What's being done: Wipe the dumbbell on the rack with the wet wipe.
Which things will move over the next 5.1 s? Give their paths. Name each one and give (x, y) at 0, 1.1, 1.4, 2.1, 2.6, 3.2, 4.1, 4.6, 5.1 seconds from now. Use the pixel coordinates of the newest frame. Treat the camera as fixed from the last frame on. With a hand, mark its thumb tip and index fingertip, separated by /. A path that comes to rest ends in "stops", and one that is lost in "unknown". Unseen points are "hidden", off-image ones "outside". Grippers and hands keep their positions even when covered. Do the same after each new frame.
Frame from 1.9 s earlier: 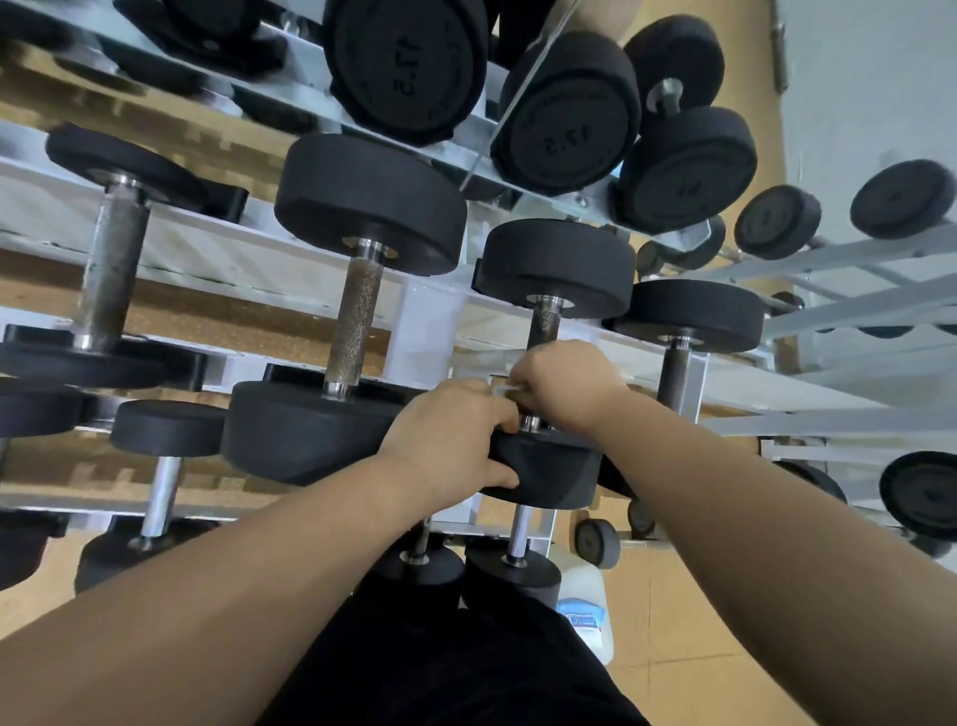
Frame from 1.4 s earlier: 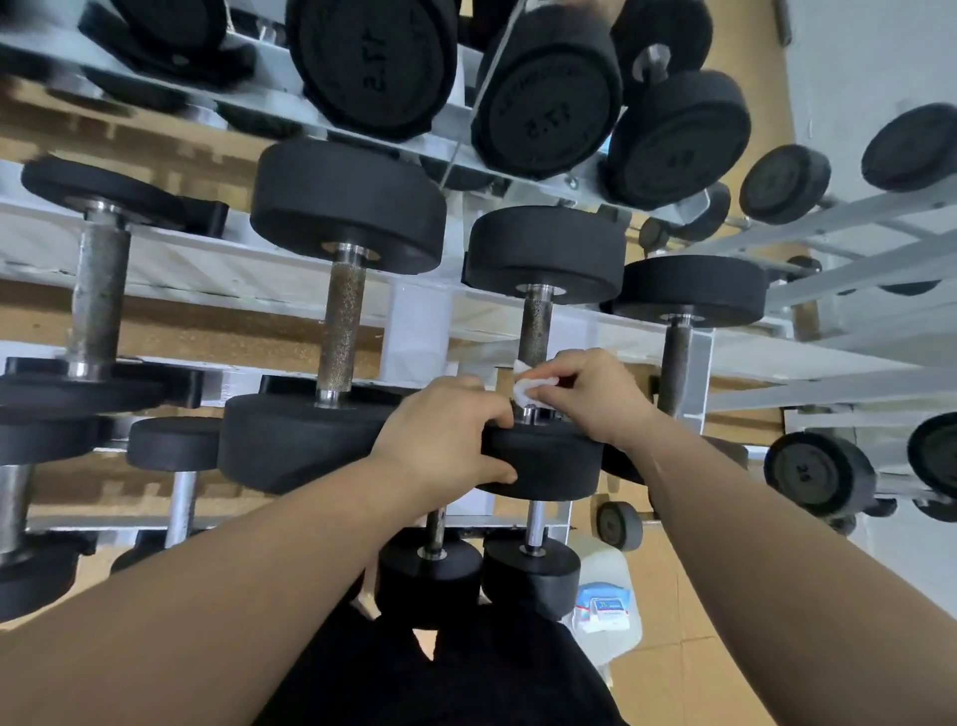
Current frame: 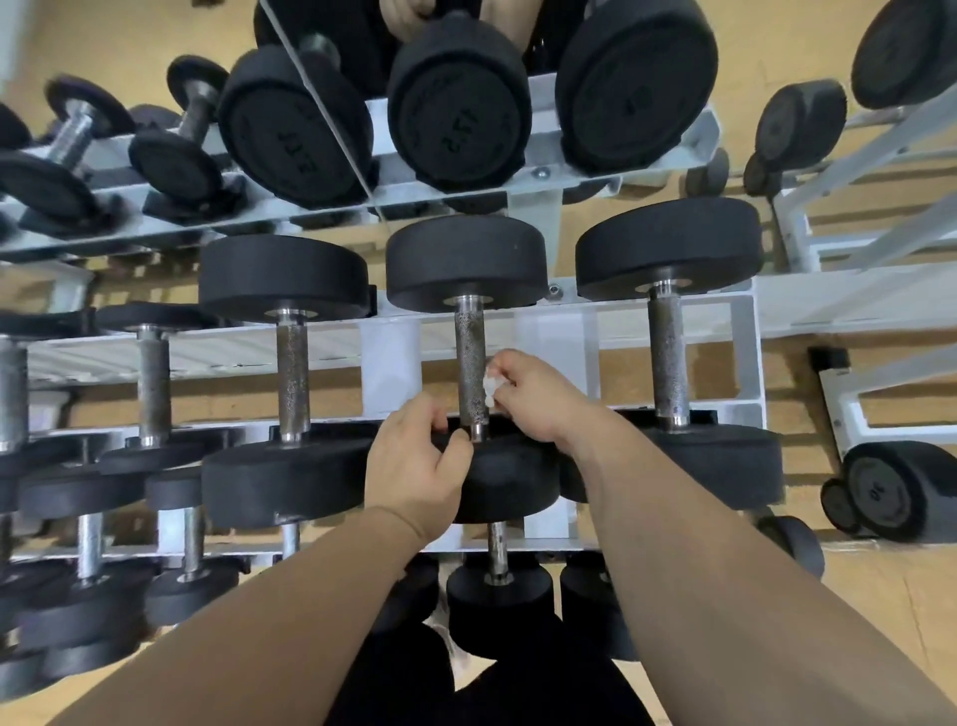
white wet wipe: (493, 386) (285, 390) (276, 366) (270, 346) (267, 341) (276, 402) (269, 409) (265, 421) (268, 388)
left hand: (458, 433)/(441, 438) (249, 415)/(243, 432) (221, 423)/(230, 437) (229, 421)/(234, 430) (234, 422)/(234, 430) (224, 423)/(228, 428) (234, 410)/(226, 427) (211, 450)/(208, 457) (203, 466)/(208, 447)
right hand: (500, 389)/(484, 384) (286, 388)/(284, 381) (279, 357)/(276, 350) (268, 340)/(271, 333) (272, 344)/(272, 333) (286, 407)/(273, 401) (280, 411)/(268, 406) (273, 419)/(275, 415) (266, 384)/(270, 382)

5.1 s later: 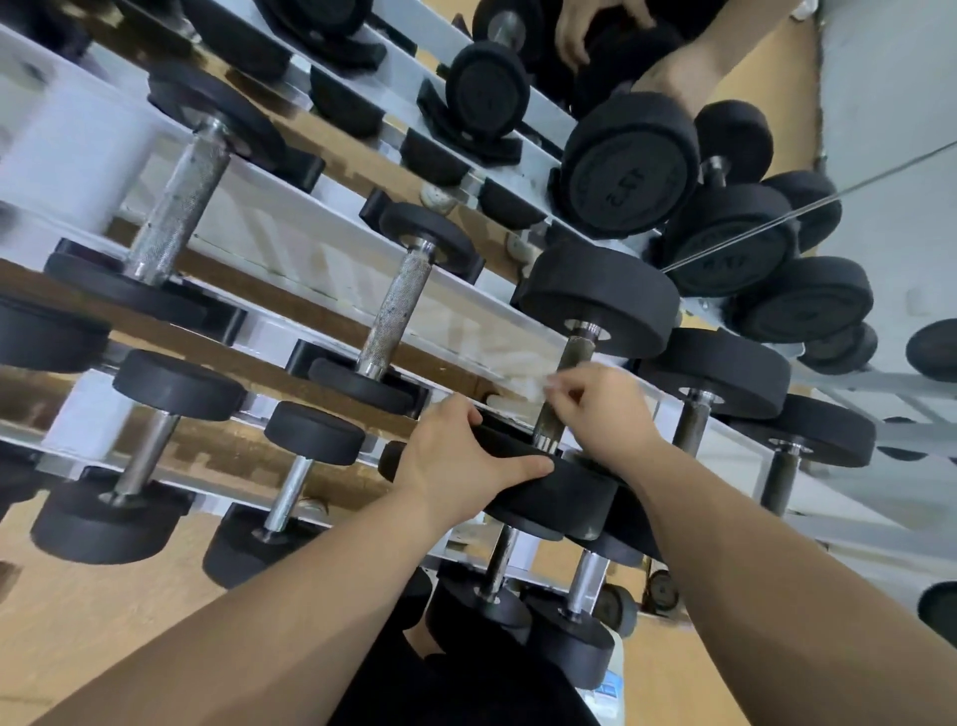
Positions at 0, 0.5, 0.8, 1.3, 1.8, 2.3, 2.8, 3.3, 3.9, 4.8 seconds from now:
white wet wipe: (544, 388) (544, 400) (559, 344) (565, 367) (585, 363) (600, 373) (598, 361) (586, 370) (577, 387) (573, 419)
large black 17.5 dumbbell: (564, 392) (563, 392) (562, 392) (572, 391) (586, 392) stops
left hand: (550, 460)/(482, 421) (550, 464)/(481, 428) (548, 461)/(479, 427) (576, 413)/(540, 414) (599, 425)/(576, 437) (617, 443)/(582, 439) (606, 441)/(564, 440) (607, 443)/(562, 439) (600, 441)/(560, 441) (601, 442)/(553, 449)
right hand: (554, 385)/(542, 380) (549, 394)/(543, 398) (566, 337)/(563, 347) (567, 366)/(563, 366) (590, 371)/(583, 358) (591, 365)/(591, 374) (598, 353)/(604, 357) (595, 368)/(585, 362) (582, 382)/(576, 386) (569, 414)/(577, 429)

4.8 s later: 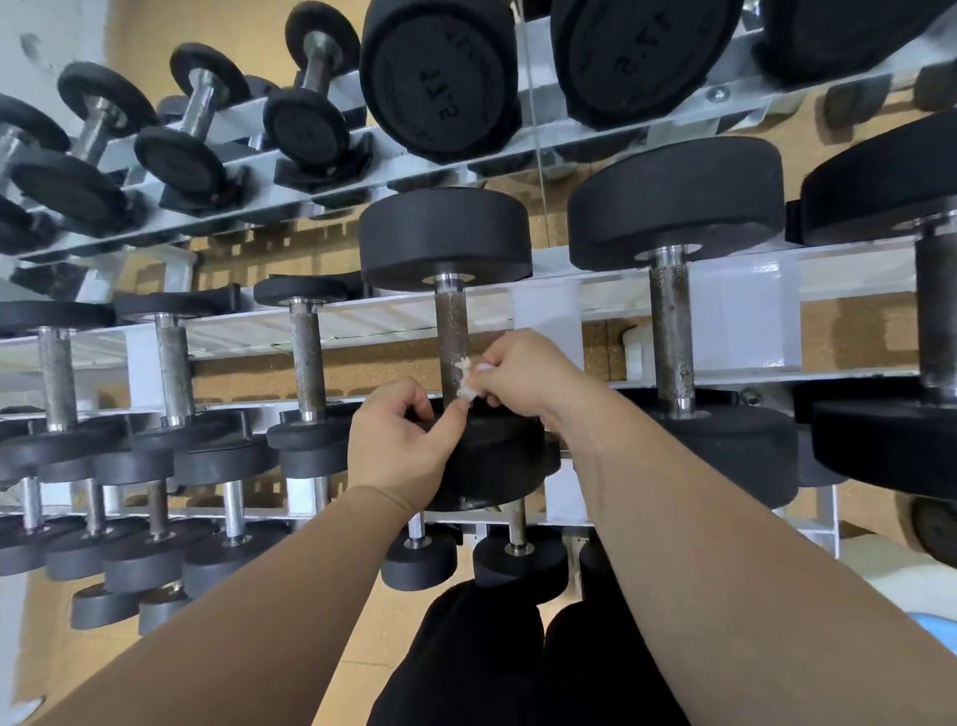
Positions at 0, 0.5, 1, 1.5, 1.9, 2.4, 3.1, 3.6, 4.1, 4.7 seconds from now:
white wet wipe: (471, 379) (467, 302) (459, 320) (444, 346) (441, 348) (447, 365) (449, 343) (381, 378) (312, 391) (290, 342)
left hand: (458, 401)/(422, 428) (456, 399)/(427, 426) (454, 398)/(426, 423) (452, 397)/(425, 423) (449, 398)/(424, 425) (406, 386)/(417, 425) (452, 428)/(432, 442) (280, 414)/(268, 422) (284, 391)/(275, 416) (277, 403)/(278, 414)
right hand: (469, 375)/(477, 389) (476, 288)/(468, 308) (453, 313)/(451, 315) (446, 340)/(441, 340) (436, 344)/(434, 345) (446, 365)/(439, 359) (447, 337)/(447, 342) (375, 363)/(376, 372) (311, 394)/(310, 387) (296, 343)/(285, 339)

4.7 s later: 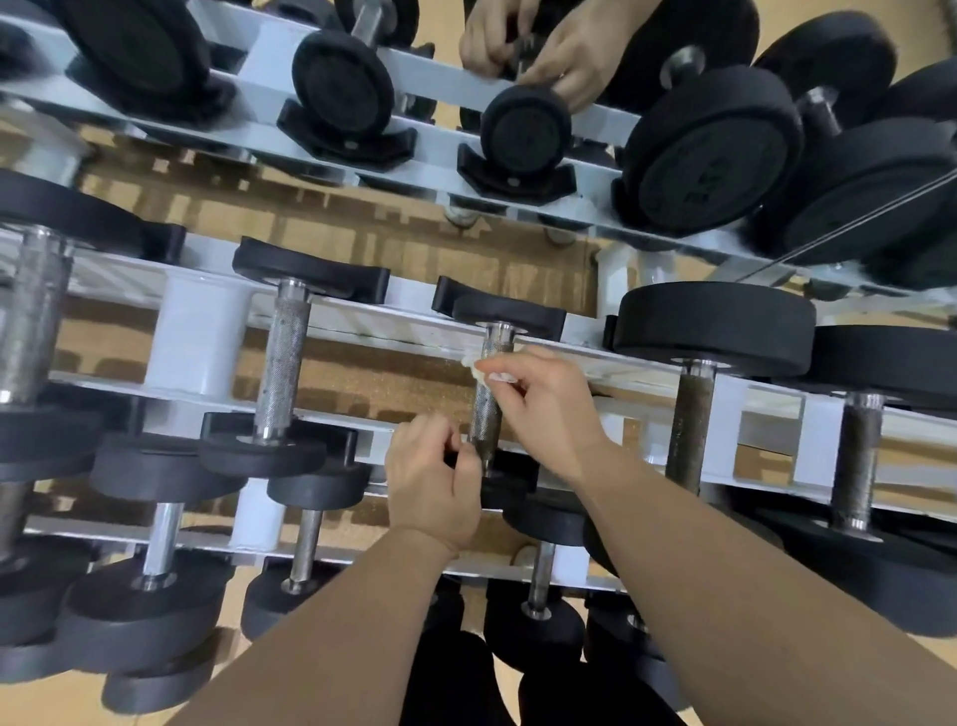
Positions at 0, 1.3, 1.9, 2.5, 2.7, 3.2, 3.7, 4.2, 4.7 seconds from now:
white wet wipe: (486, 373) (471, 439) (473, 443) (490, 415) (499, 412) (477, 405) (484, 434) (498, 429) (494, 383)
smallest black dumbbell: (489, 394) (488, 393) (488, 395) (487, 399) (487, 399) (487, 399) (498, 403) (504, 410) (498, 413)
left hand: (460, 444)/(454, 457) (458, 456)/(449, 458) (463, 451)/(452, 452) (461, 400)/(465, 410) (464, 434)/(467, 412) (435, 440)/(427, 444) (496, 459)/(468, 477) (500, 485)/(476, 494) (507, 486)/(468, 501)
right hand: (495, 376)/(480, 367) (491, 431)/(468, 425) (490, 440)/(468, 434) (534, 424)/(511, 417) (551, 411)/(523, 406) (493, 394)/(479, 386) (484, 415)/(480, 412) (495, 403)/(484, 396) (514, 374)/(508, 376)

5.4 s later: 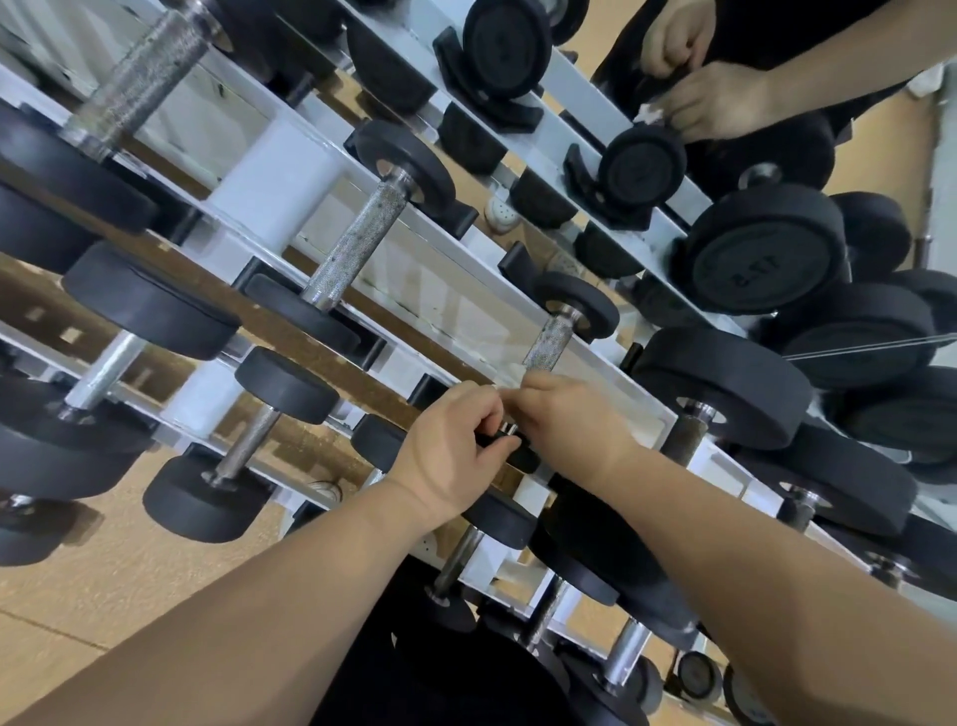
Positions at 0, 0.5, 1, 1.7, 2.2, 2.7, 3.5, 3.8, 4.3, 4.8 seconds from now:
white wet wipe: (505, 394) (509, 385) (503, 395) (540, 344) (529, 336) (549, 343) (505, 365) (523, 343) (513, 349) (505, 376)
smallest black dumbbell: (535, 370) (536, 370) (536, 369) (527, 369) (518, 362) (529, 367) (508, 348) (507, 349) (510, 352) (521, 361)
left hand: (513, 438)/(487, 434) (509, 438)/(483, 433) (510, 436)/(486, 435) (534, 452)/(489, 431) (497, 440)/(455, 415) (530, 447)/(489, 418) (466, 422)/(425, 380) (468, 423)/(423, 380) (474, 426)/(429, 381) (510, 442)/(456, 403)
right hand: (516, 416)/(512, 415) (516, 425)/(509, 414) (519, 415)/(505, 395) (541, 346)/(539, 329) (534, 341)/(529, 330) (553, 344)/(552, 346) (508, 362)/(511, 382) (531, 339)/(531, 352) (515, 349)/(520, 362) (502, 375)/(510, 387)

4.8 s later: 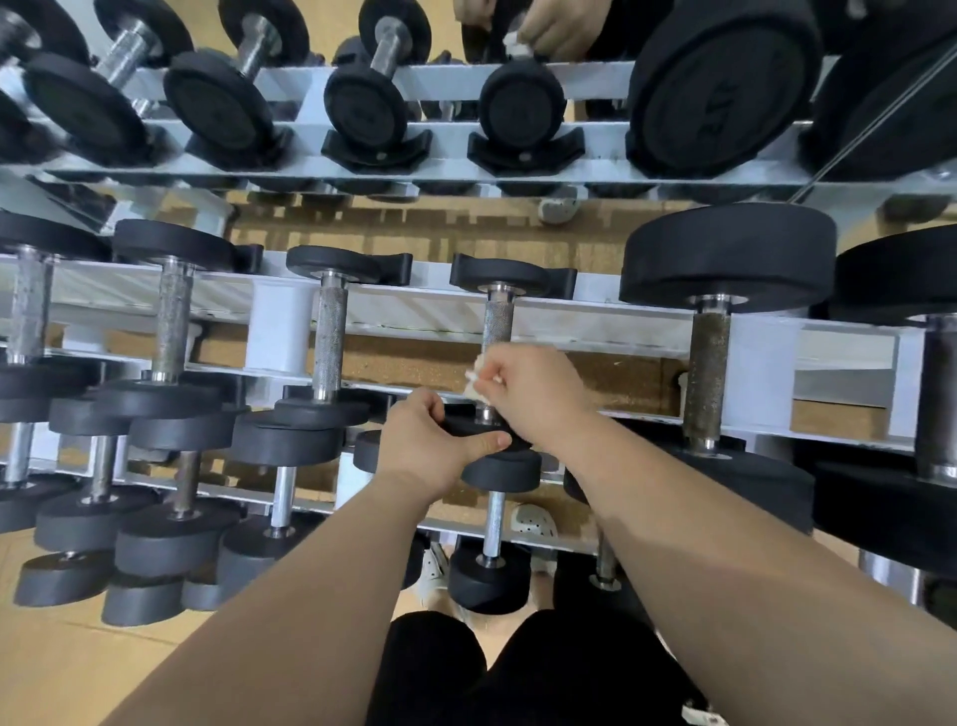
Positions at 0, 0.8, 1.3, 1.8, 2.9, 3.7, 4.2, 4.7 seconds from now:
white wet wipe: (477, 380) (500, 338) (483, 380) (349, 367) (289, 327) (301, 364) (290, 343) (303, 327)
smallest black dumbbell: (495, 356) (514, 360) (504, 358) (498, 349) stops
left hand: (507, 435)/(440, 425) (506, 444)/(453, 436) (485, 440)/(439, 431) (302, 391)/(275, 392) (304, 420)/(279, 393) stops
right hand: (476, 380)/(486, 387) (512, 331)/(508, 333) (496, 382)/(488, 380) (346, 370)/(354, 352) (280, 320)/(302, 327) (309, 362)/(313, 364) (305, 340)/(285, 319) (302, 338)/(302, 325)

